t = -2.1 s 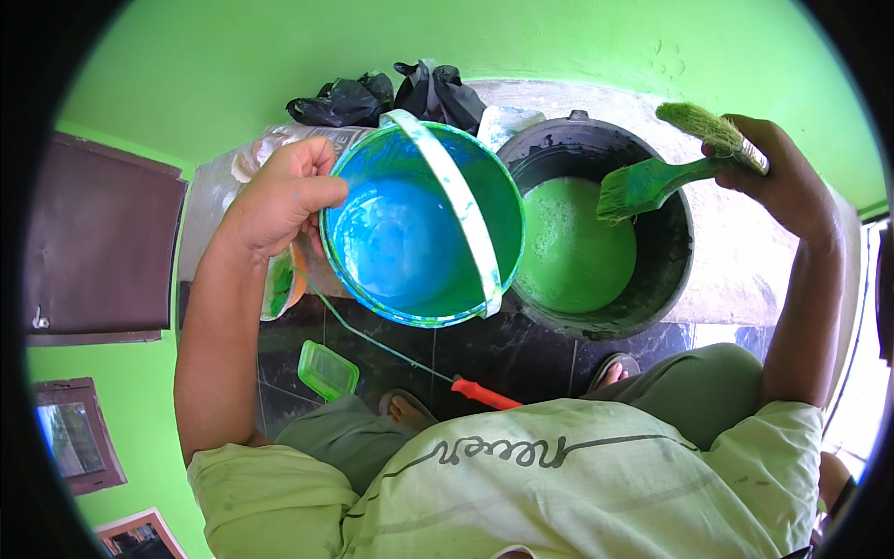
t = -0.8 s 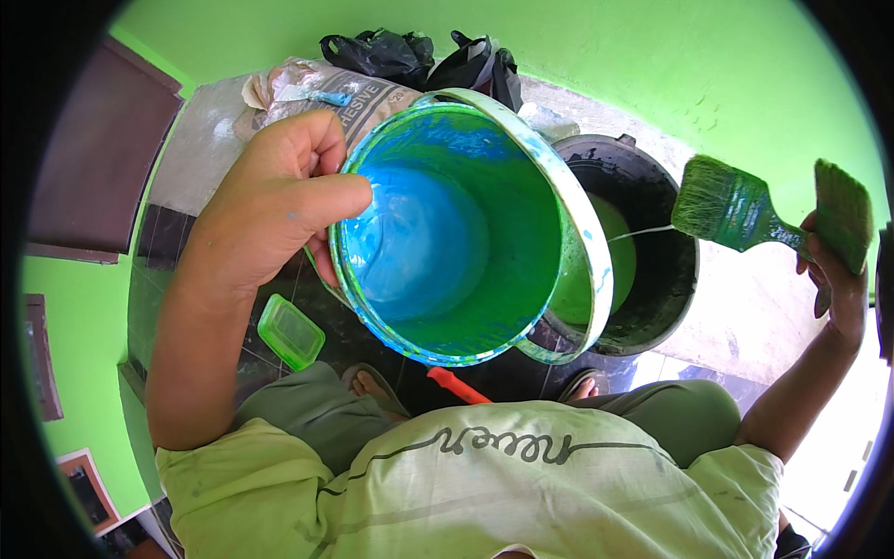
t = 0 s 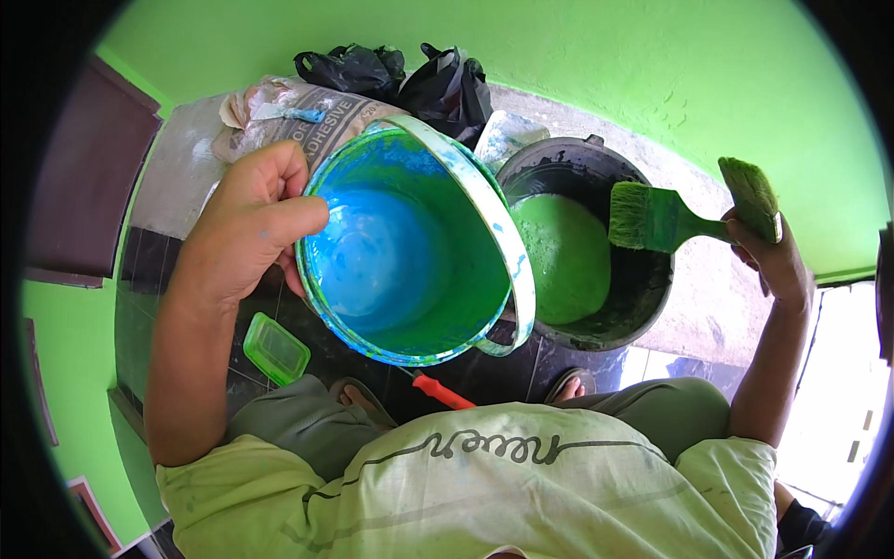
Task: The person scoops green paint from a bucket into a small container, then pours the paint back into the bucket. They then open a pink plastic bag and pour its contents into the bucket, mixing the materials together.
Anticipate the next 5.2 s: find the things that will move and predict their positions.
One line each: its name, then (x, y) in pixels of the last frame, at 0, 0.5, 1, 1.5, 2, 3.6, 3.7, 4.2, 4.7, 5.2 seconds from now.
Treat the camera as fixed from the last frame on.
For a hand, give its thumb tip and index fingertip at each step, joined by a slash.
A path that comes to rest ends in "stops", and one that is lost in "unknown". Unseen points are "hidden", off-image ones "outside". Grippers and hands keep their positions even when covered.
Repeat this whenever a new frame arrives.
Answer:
paint bucket with blue-green interior and white handle: (408, 246) (400, 233) (388, 234) (378, 236) (380, 234) (578, 166) (584, 167) (656, 177) (655, 184) (656, 197)
pair of green-stained paintbrushes: (710, 219) (692, 235) (678, 224) (685, 224) (647, 206) (753, 161) stops
right hand: (729, 227)/(726, 231) (720, 239)/(725, 242) (704, 235)/(709, 244) (695, 247)/(704, 253) (660, 234)/(673, 230) (743, 186)/(747, 193) (742, 187)/(747, 194) (746, 185)/(751, 198) (742, 185)/(745, 192) (740, 184)/(743, 190)

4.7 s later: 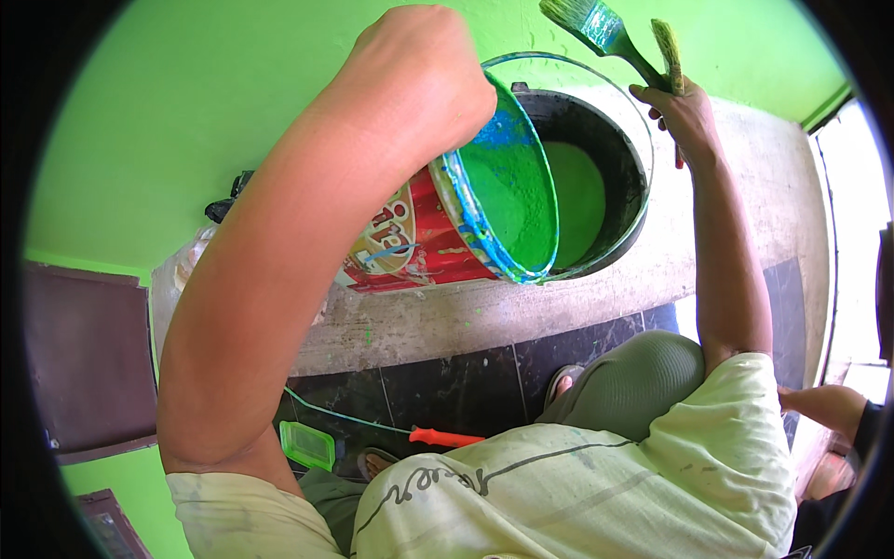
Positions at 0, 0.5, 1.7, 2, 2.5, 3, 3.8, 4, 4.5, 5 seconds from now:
paint bucket with blue-green interior and white handle: (454, 203) (467, 212) (479, 215) (477, 212) (470, 207) (413, 225) (319, 343) (304, 354) (298, 377) (320, 321)
pair of green-stained paintbrushes: (643, 59) (634, 59) (636, 65) (637, 66) (638, 68) (628, 67) (623, 67) (599, 63) (556, 58) (563, 60)
left hand: (415, 102)/(404, 95) (445, 115)/(432, 113) (488, 114)/(481, 102) (493, 109)/(482, 101) (504, 90)/(480, 86) (341, 187)/(323, 176) (240, 382)/(238, 343) (223, 402)/(220, 364) (228, 386)/(216, 382) (222, 295)/(219, 272)
right hand: (631, 90)/(646, 93) (628, 90)/(642, 93) (630, 96)/(643, 97) (633, 98)/(645, 98) (633, 99)/(645, 99) (630, 102)/(644, 105) (633, 106)/(648, 112) (618, 102)/(635, 108) (581, 97)/(606, 108) (586, 98)/(607, 109)

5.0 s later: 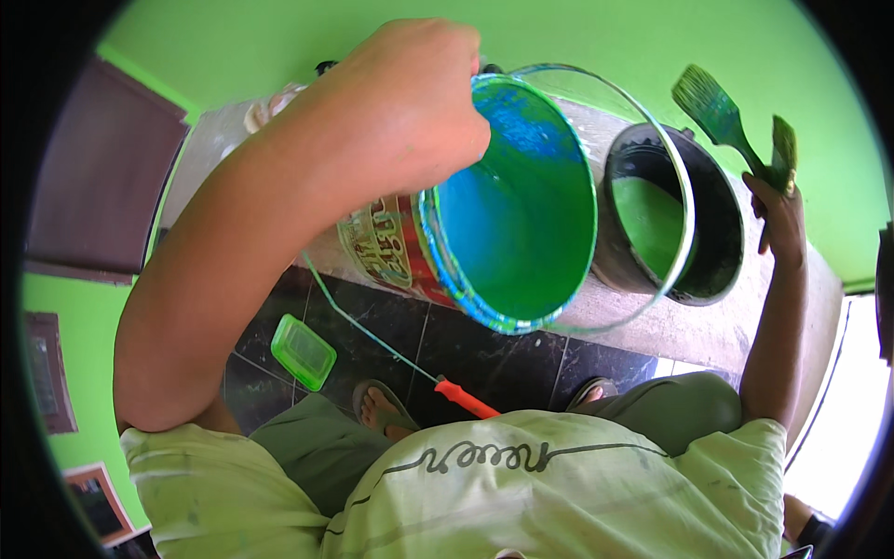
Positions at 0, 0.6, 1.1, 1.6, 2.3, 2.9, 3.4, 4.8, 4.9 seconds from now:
paint bucket with blue-green interior and white handle: (478, 217) (605, 167) (623, 180) (596, 157) (395, 263) (359, 262) stops
pair of green-stained paintbrushes: (749, 143) (774, 155) (776, 160) (767, 158) (691, 173) (440, 254) (444, 260) (423, 267) (421, 256)
left hand: (438, 115)/(441, 93) (614, 93)/(602, 87) (679, 116)/(665, 106) (571, 83)/(592, 68) (339, 269)/(355, 225) (338, 256)/(293, 220) (256, 267)/(266, 264) (232, 282)/(240, 282) (236, 274)/(243, 272)
right hand: (751, 177)/(757, 192) (766, 179)/(773, 201) (766, 185)/(770, 205) (760, 187)/(760, 202) (707, 206)/(712, 197) (472, 268)/(484, 249) (479, 274)/(484, 254) (451, 289)/(468, 282) (433, 284)/(450, 296)

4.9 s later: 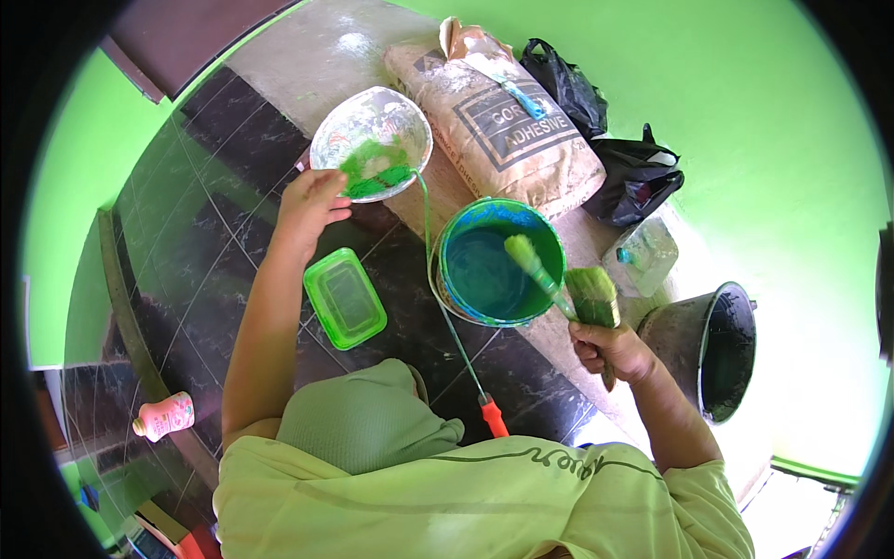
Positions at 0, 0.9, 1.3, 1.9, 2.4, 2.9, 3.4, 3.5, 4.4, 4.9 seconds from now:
pair of green-stained paintbrushes: (573, 295) (520, 275) (527, 276) (558, 290) (388, 323) (351, 305) (339, 304) (337, 304) (356, 312) (356, 312)
left hand: (346, 177)/(345, 177) (511, 232)/(527, 249) (520, 222)/(529, 259) (349, 135)/(359, 147) (318, 271)/(307, 270) (318, 294)/(316, 283) (309, 287)/(309, 274) (309, 289)/(307, 275) (311, 247)/(297, 207) (477, 218)/(483, 181)
right hand: (574, 326)/(577, 342) (522, 311)/(564, 242) (559, 302)/(560, 252) (591, 308)/(587, 286) (426, 357)/(418, 323) (370, 339)/(370, 299) (350, 348)/(346, 315) (355, 342)/(350, 318) (637, 314)/(642, 298) (644, 229)/(639, 229)

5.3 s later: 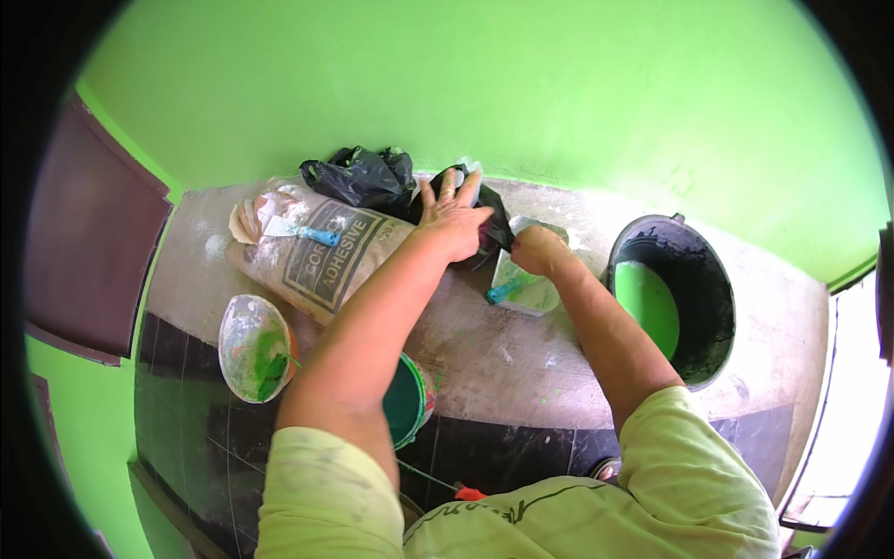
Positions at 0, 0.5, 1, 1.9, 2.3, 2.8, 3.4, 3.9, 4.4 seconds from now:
clear plastic tub with a teal-handled tool: (527, 275) (527, 275) (527, 275) (527, 275) (527, 275) (521, 261) (575, 261) stops
black plastic bag: (468, 224) (454, 219) (454, 219) (454, 219) (454, 219) (454, 219) (452, 206) (456, 228) (489, 335)
filled pink plastic bag: (461, 219) (449, 219) (458, 224) (439, 204) (451, 212) (451, 212) (451, 212) (457, 219) (500, 315)
left hand: (464, 233)/(476, 213) (416, 273)/(409, 259) (417, 293)/(409, 269) (422, 288)/(412, 252) (399, 283)/(393, 255) (333, 402)/(330, 369) (340, 392)/(337, 362) (341, 407)/(339, 376) (384, 398)/(382, 366)
right hand: (521, 243)/(521, 244) (457, 224)/(468, 223) (446, 210)/(461, 202) (435, 214)/(451, 207) (497, 316)/(508, 326) (514, 288)/(500, 294) (451, 252)/(449, 222) (483, 275)/(489, 277) (514, 398)/(518, 399)

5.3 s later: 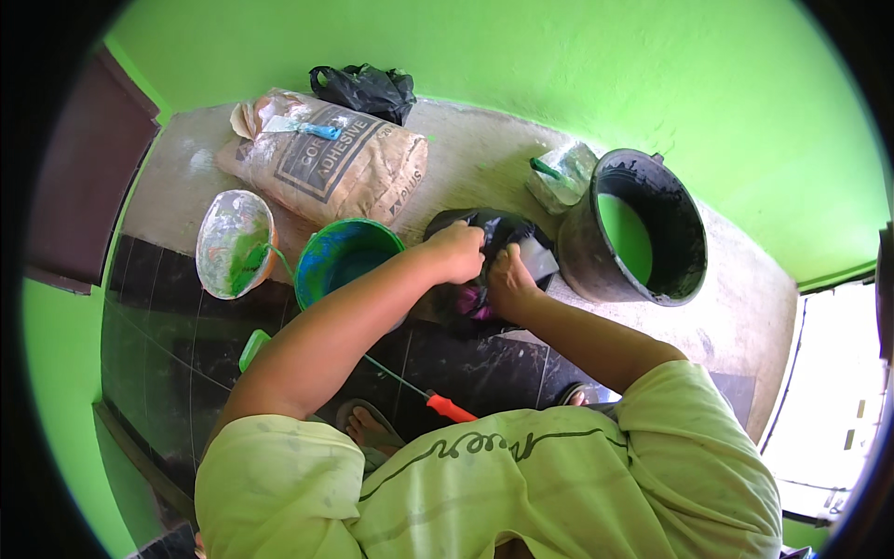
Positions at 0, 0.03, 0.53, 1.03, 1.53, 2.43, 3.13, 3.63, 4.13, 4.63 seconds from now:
black plastic bag: (486, 266) (484, 265) (492, 258) (490, 329) (533, 337) (514, 318) stops
filled pink plastic bag: (478, 296) (479, 301) (484, 292) (496, 355) (519, 336) (550, 263) (504, 270) (523, 282) (537, 284) (570, 314)
left hand: (480, 261)/(475, 243) (480, 255)/(475, 240) (491, 209)/(477, 205) (451, 274)/(442, 284) (483, 269)/(481, 278) (476, 253)/(502, 263) (450, 212)/(472, 223) (494, 253)/(492, 258) (506, 268)/(500, 263) (531, 303)/(527, 285)
right hand: (493, 299)/(496, 276) (489, 303)/(492, 282) (479, 299)/(488, 291) (520, 326)/(533, 327) (583, 359)/(598, 364) (611, 270)/(609, 286) (535, 331)/(552, 326) (549, 330)/(553, 327) (561, 314)/(560, 310) (540, 294)/(541, 291)

